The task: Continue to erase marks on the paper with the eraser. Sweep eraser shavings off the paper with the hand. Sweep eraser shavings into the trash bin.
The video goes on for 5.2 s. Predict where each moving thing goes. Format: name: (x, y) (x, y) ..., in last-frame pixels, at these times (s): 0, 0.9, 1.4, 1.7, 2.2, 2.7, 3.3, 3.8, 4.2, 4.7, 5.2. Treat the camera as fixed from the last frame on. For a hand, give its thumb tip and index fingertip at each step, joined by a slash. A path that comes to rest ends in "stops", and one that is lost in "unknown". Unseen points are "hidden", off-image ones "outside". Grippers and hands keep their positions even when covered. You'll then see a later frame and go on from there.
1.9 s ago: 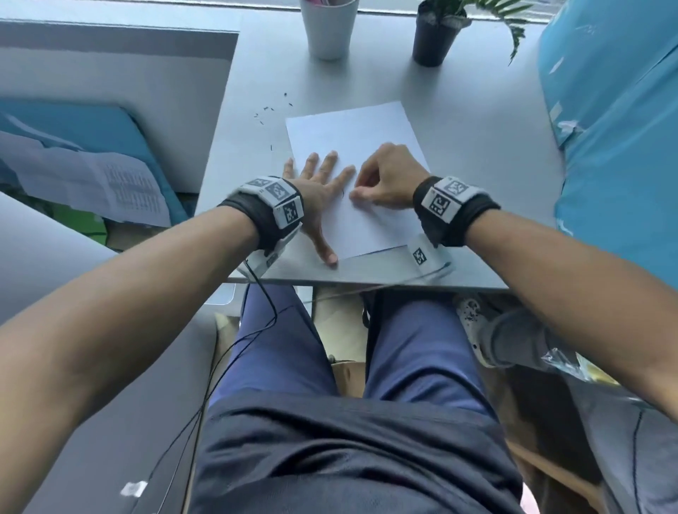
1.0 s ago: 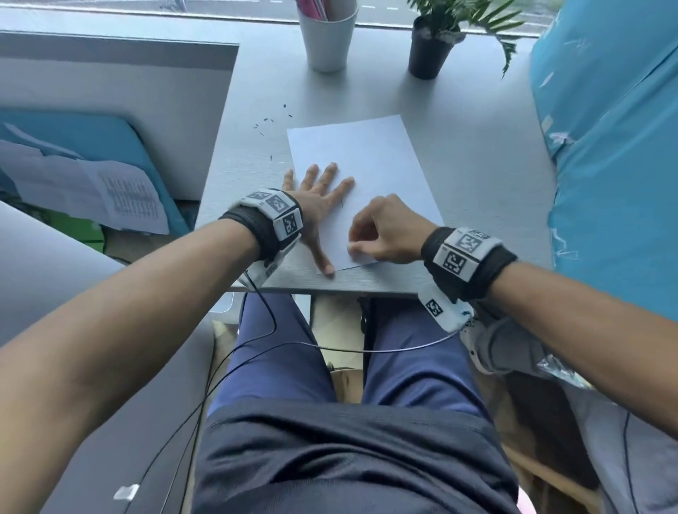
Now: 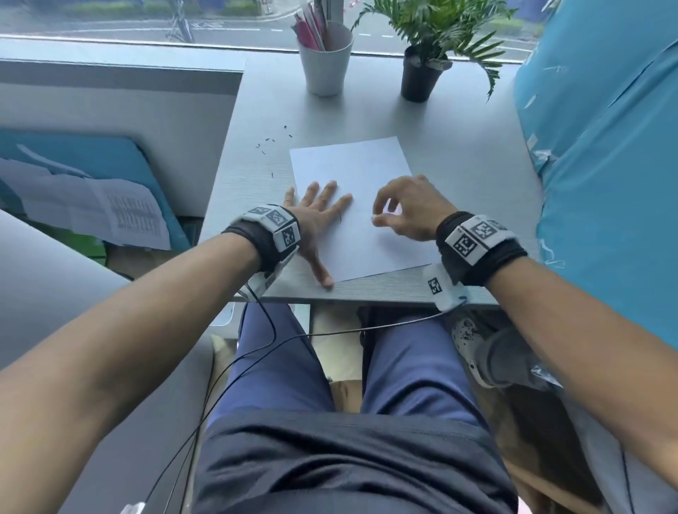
white sheet of paper: (360, 207) (360, 207) (360, 207) (360, 207) (360, 207) (360, 207) (365, 210) (371, 213) (420, 218) (454, 220) (455, 206)
left hand: (328, 289)/(347, 195) (327, 235)/(305, 185) (317, 227)/(308, 185) (358, 219)/(360, 182) (323, 159)/(300, 121) (322, 160)/(304, 140) (346, 165)/(320, 152) (353, 178)/(338, 149) (376, 216)/(383, 173) (413, 182)/(412, 150) (327, 182)/(303, 148)
right hand: (372, 224)/(376, 223) (388, 225)/(392, 222) (386, 226)/(392, 222) (386, 225)/(390, 221) (387, 224)/(392, 219) (387, 225)/(392, 221) (390, 225)/(395, 221) (398, 226)/(403, 221) (454, 222)/(457, 221) (445, 237)/(463, 202) (459, 259)/(475, 235)

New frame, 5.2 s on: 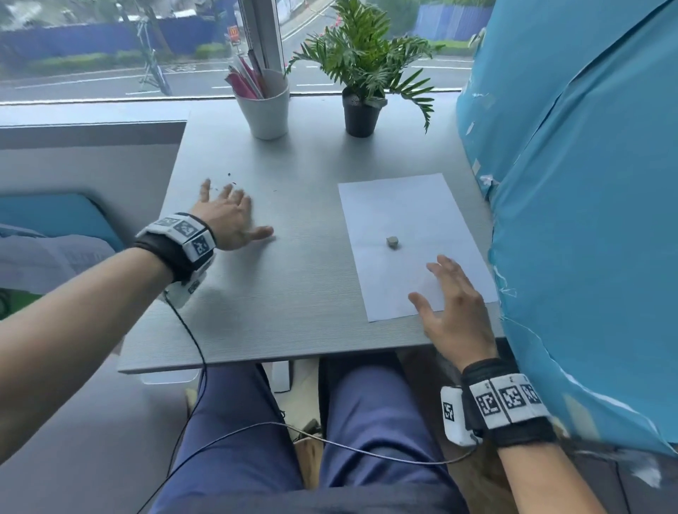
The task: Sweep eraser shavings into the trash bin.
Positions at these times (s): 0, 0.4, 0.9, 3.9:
left hand: (273, 228)/(248, 195) (350, 237)/(351, 203) (309, 250)/(297, 204) unknown
right hand: (414, 296)/(428, 269) (415, 305)/(427, 285) (417, 305)/(427, 284) unknown

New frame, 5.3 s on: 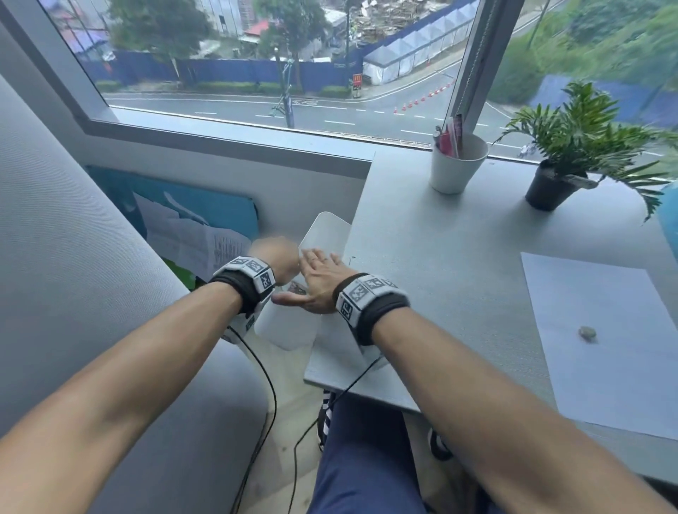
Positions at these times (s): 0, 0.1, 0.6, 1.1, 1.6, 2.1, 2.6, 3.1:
small white trash bin: (304, 281) (302, 281) (298, 296) (295, 316) (293, 319) (294, 332) hidden hidden
left hand: (292, 256)/(284, 260) (287, 260)/(280, 264) (284, 272)/(275, 275) (277, 291)/(268, 294) (268, 297)/(259, 300) (257, 330)/(254, 329) unknown
right hand: (275, 297)/(303, 254) (293, 289)/(324, 247) (277, 315)/(312, 269) (250, 360)/(290, 303) (242, 386)/(279, 327) (407, 367)/(392, 273) unknown

